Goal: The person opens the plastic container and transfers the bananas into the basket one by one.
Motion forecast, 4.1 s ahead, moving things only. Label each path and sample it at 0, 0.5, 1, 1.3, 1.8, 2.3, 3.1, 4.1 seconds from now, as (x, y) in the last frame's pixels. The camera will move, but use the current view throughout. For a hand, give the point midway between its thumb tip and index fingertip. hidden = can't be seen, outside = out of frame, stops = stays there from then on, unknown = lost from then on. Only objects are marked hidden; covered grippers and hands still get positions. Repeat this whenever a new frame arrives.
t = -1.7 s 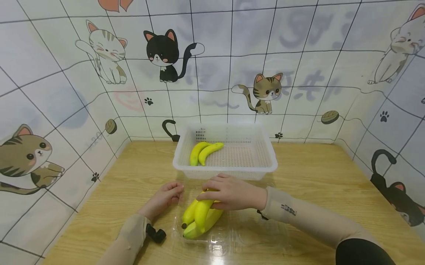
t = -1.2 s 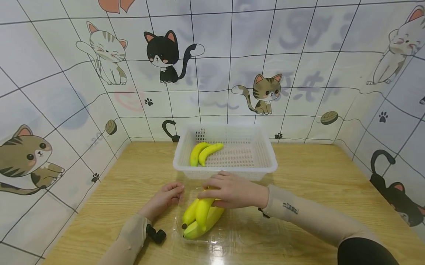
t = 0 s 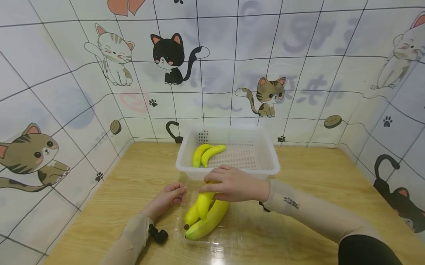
small yellow banana: (205, 199) (205, 195) (206, 185) (206, 182) (206, 178) (207, 174) (209, 163) (209, 154)
right hand: (209, 194) (208, 191) (210, 183) (210, 180) (210, 176) (211, 172) (214, 160) (214, 151)

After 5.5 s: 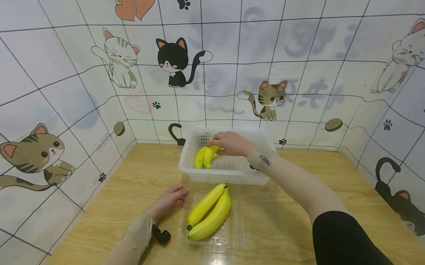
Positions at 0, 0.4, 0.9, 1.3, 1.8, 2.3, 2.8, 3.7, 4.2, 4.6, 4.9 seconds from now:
small yellow banana: (210, 154) (211, 155) (211, 157) (211, 159) (211, 160) (211, 162) (213, 163) (212, 163) (211, 164) (217, 159) (217, 159)
right hand: (215, 151) (215, 153) (215, 157) (214, 160) (213, 163) (214, 165) (215, 165) (221, 168) (218, 170) (217, 161) (215, 156)

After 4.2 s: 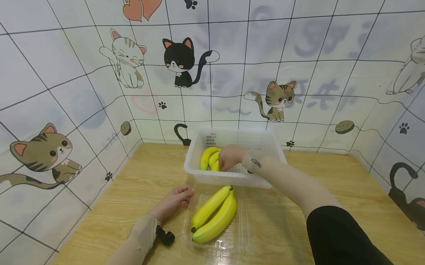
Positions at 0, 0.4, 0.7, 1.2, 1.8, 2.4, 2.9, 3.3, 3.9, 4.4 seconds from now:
right hand: (223, 172) (223, 162) (221, 158) (215, 182) (208, 212) (207, 211) (206, 211) (206, 209) (208, 205) (207, 203)

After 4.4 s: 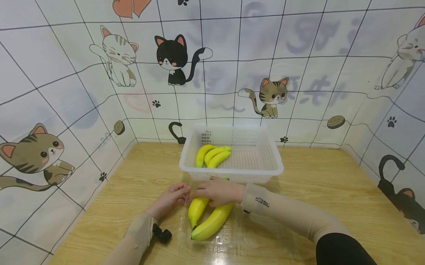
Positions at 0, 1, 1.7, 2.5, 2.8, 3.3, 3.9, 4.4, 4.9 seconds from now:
large yellow banana with dark tip: (201, 202) (201, 200) (200, 200) (201, 201) (202, 200) (202, 200) (202, 199) (204, 196) (208, 187)
right hand: (203, 200) (201, 197) (201, 199) (201, 199) (202, 198) (203, 198) (204, 198) (206, 194) (209, 185)

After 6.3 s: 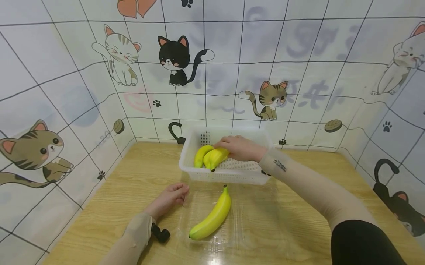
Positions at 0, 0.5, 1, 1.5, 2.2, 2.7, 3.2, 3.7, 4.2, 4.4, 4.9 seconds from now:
large yellow banana with dark tip: (221, 153) (226, 147) (228, 144) (230, 142) (232, 142) (234, 143) (234, 144) (235, 146) (236, 146) stops
right hand: (223, 152) (228, 146) (229, 143) (232, 142) (234, 142) (236, 143) (237, 144) (239, 144) (239, 146) (240, 147) (240, 149)

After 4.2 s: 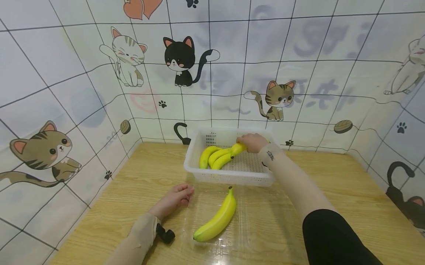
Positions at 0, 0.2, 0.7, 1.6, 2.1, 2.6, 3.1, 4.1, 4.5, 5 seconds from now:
right hand: (245, 146) (246, 148) (246, 150) (247, 153) (247, 153) (247, 153) (246, 152) (244, 147) (241, 144) (235, 146)

